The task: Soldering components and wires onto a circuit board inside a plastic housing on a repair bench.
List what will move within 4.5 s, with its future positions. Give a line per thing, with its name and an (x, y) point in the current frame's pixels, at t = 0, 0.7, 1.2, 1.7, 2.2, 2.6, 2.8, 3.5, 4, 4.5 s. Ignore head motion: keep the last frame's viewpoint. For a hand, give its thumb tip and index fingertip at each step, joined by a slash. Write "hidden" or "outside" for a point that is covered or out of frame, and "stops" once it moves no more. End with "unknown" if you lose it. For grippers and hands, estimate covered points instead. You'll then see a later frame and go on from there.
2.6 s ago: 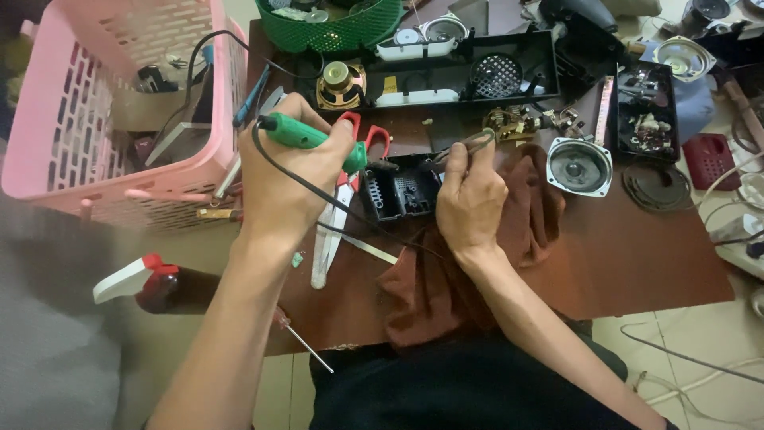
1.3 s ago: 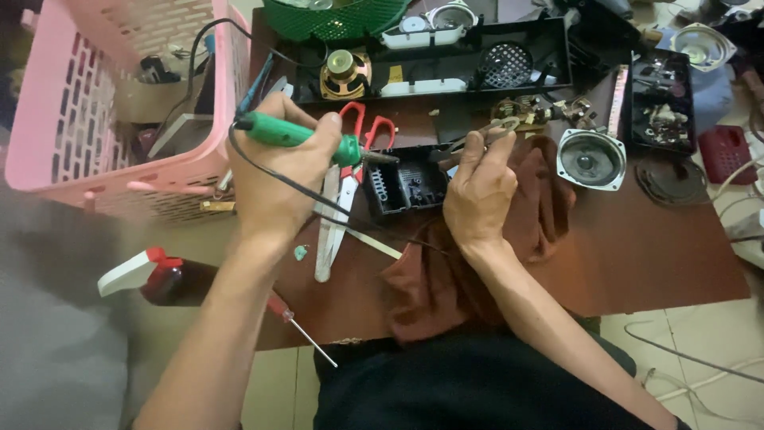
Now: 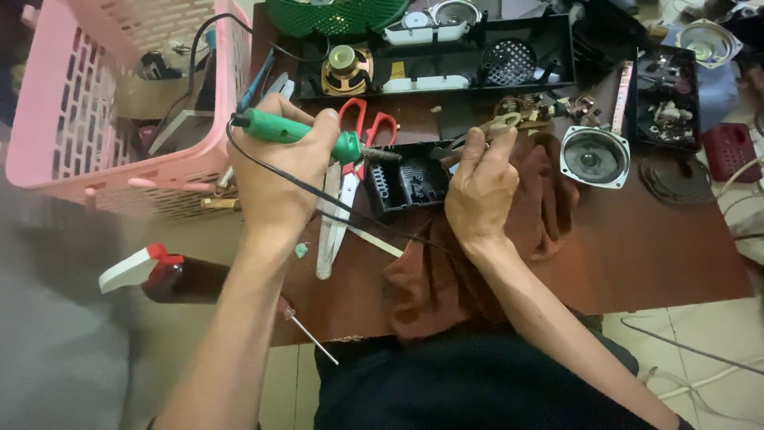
green soldering iron: (316, 139) (323, 136) (321, 139) (323, 135) (317, 137) (332, 141) (311, 141) (327, 150) (320, 147) (327, 147)
left hand: (326, 119)/(319, 130) (332, 119)/(324, 136) (328, 119)/(319, 144) (329, 115)/(322, 141) (329, 117)/(323, 142) (336, 119)/(325, 150) (321, 115)/(313, 145) (333, 122)/(322, 155) stops

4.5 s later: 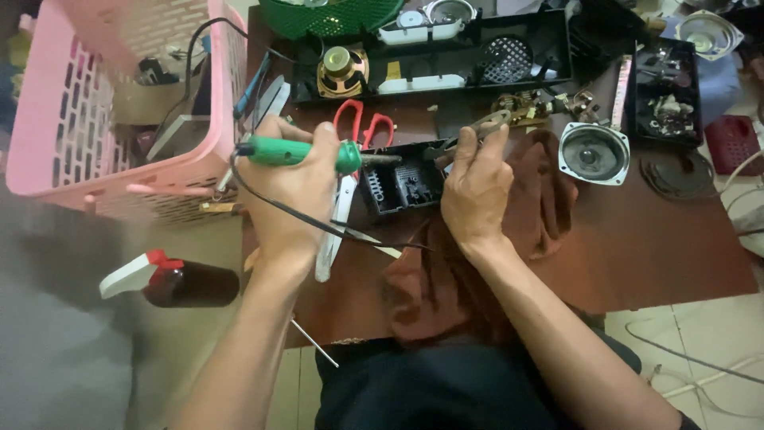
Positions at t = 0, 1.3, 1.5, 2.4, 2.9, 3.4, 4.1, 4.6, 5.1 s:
green soldering iron: (318, 154) (309, 161) (254, 157) (350, 158) (354, 157) (365, 159) (362, 157) (368, 160) (372, 160)
small metal pliers: (474, 134) (468, 135) (473, 133) (443, 148) (441, 157) (440, 161) (434, 166) (432, 171) (468, 155)
left hand: (318, 131)/(308, 162) (321, 134)/(309, 152) (269, 123)/(258, 145) (373, 158)/(373, 155) (376, 158)/(377, 157) (385, 161)/(387, 161) (379, 160)/(383, 160) (388, 159)/(391, 160) (392, 160)/(392, 162)
right hand: (467, 134)/(483, 127) (458, 132)/(471, 128) (469, 131)/(474, 139) (426, 143)/(439, 146) (426, 155)/(436, 159) (432, 156)/(438, 162) (416, 163)/(427, 171) (418, 162)/(425, 173) (458, 146)/(463, 156)

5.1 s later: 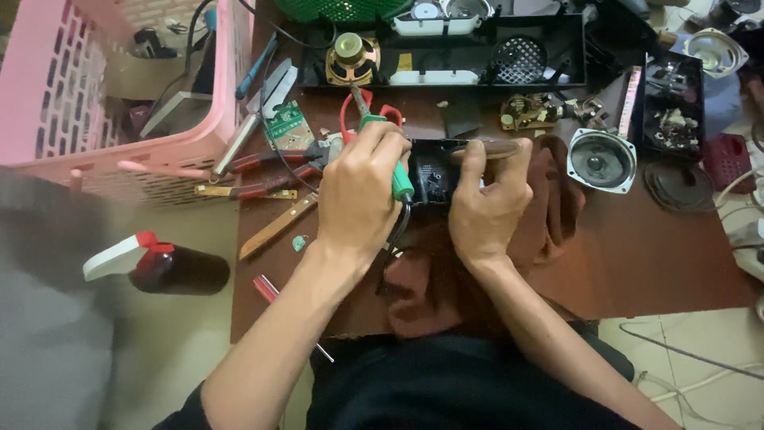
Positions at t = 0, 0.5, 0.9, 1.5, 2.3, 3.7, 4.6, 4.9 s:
green soldering iron: (386, 149) (385, 147) (382, 147) (291, 137) (343, 186) (356, 166) (341, 165) (346, 168)
small black plastic housing: (439, 173) (442, 172) (441, 171) (437, 166) (434, 189) stops
small metal pliers: (487, 150) (490, 151) (501, 151) (525, 126) (484, 128) stops
left hand: (406, 151)/(407, 152) (404, 150)/(406, 150) (404, 152)/(405, 149) (235, 99)/(306, 113) (369, 150)/(365, 185) (389, 135)/(372, 179) (363, 135)/(359, 175) (371, 139)/(357, 178)
right hand: (477, 140)/(481, 152) (475, 145)/(480, 154) (485, 143)/(496, 141) (536, 117)/(530, 91) (473, 128)/(458, 130) (475, 125)/(462, 126) stops

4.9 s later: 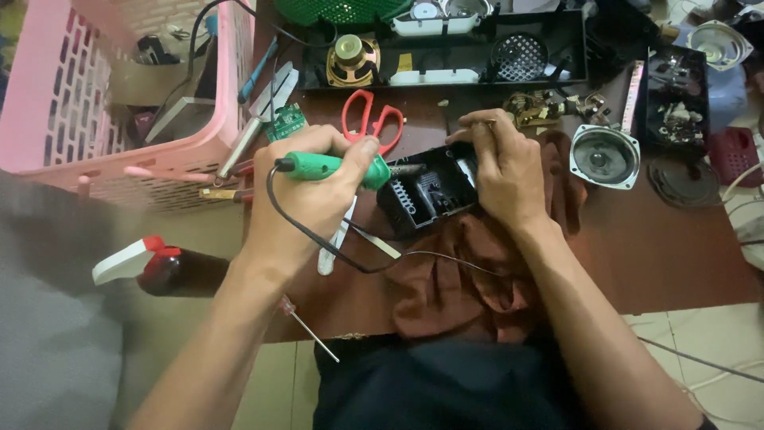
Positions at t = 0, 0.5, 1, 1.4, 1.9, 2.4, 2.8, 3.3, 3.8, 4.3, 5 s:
green soldering iron: (349, 170) (340, 160) (341, 174) (341, 168) (350, 167) (352, 155) (354, 153) (348, 151) (343, 150) (332, 161) (377, 135)
small black plastic housing: (436, 186) (436, 186) (437, 189) (436, 188) (436, 188) (437, 187) (438, 187) (437, 186) (436, 186) (436, 187) (452, 167)
small metal pliers: (486, 124) (489, 125) (488, 125) (488, 123) (489, 124) (490, 123) (491, 123) (489, 122) (489, 123) (488, 124) (512, 110)
left hand: (372, 140)/(359, 180) (369, 132)/(355, 177) (362, 140)/(363, 168) (369, 134)/(369, 156) (373, 138)/(371, 171) (384, 132)/(372, 174) (384, 129)/(370, 173) (377, 129)/(366, 173) (374, 127)/(357, 174) (360, 134)/(357, 175) (417, 107)/(385, 127)
right hand: (477, 124)/(465, 125) (477, 124)/(465, 123) (478, 124)/(462, 124) (478, 125)/(461, 123) (480, 125)/(462, 122) (479, 124)/(467, 123) (480, 123)/(467, 122) (479, 123)/(466, 123) (480, 124)/(467, 121) (479, 123)/(466, 122) (502, 108)/(489, 108)

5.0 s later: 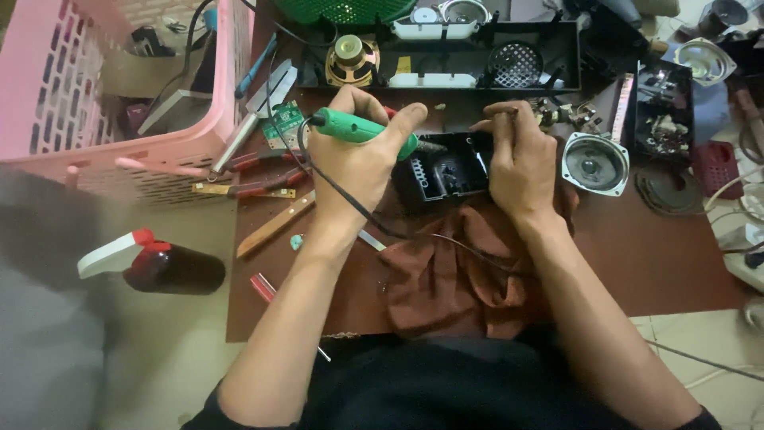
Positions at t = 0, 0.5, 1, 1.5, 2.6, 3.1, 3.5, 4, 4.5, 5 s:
green soldering iron: (377, 134) (378, 122) (379, 115) (382, 108) (355, 130) (381, 133) (372, 114) (355, 117) (394, 151) (396, 150)
small metal pliers: (509, 115) (512, 113) (514, 112) (514, 113) (508, 113) (509, 113) (512, 112) (502, 121) (487, 154) (479, 172)
left hand: (418, 107)/(385, 126) (401, 107)/(386, 125) (394, 104)/(385, 120) (392, 102)/(387, 115) (382, 99)/(361, 130) (407, 114)/(390, 126) (392, 108)/(380, 123) (398, 90)/(371, 95) (420, 129)/(407, 135) (419, 129)/(409, 136)
right hand: (500, 112)/(487, 112) (505, 111)/(492, 111) (507, 112)/(493, 111) (507, 113)/(493, 111) (501, 112)/(488, 113) (504, 113)/(486, 108) (503, 110)/(490, 111) (504, 113)/(491, 95) (473, 144)/(487, 153) (468, 151)/(460, 141)

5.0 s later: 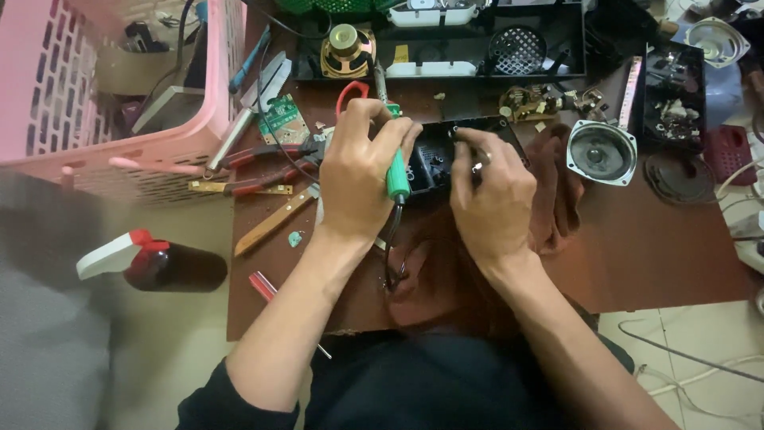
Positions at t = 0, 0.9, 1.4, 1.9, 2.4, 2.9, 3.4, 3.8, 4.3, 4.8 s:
green soldering iron: (392, 143) (397, 142) (396, 143) (394, 144) (391, 143) (385, 141) (376, 138) (382, 136) (381, 132) (363, 110)
small metal pliers: (479, 165) (466, 159) (478, 160) (477, 158) (480, 159) (541, 82) (495, 116) (512, 119) (521, 121) (522, 120)
left hand: (415, 121)/(405, 129) (422, 123)/(408, 132) (422, 124)/(408, 133) (422, 126)/(409, 134) (419, 127)/(408, 134) (411, 128)/(404, 124) (401, 126)/(394, 118) (405, 120)/(399, 116) (405, 119)/(400, 118) (392, 97)/(378, 90)
right hand: (467, 143)/(459, 133) (455, 150)/(448, 143) (460, 152)/(455, 144) (463, 151)/(453, 140) (461, 152)/(451, 138) (528, 87)/(508, 111) (459, 136)/(489, 144) (472, 130)/(488, 134) (501, 114)/(499, 139) (500, 95)/(480, 135)

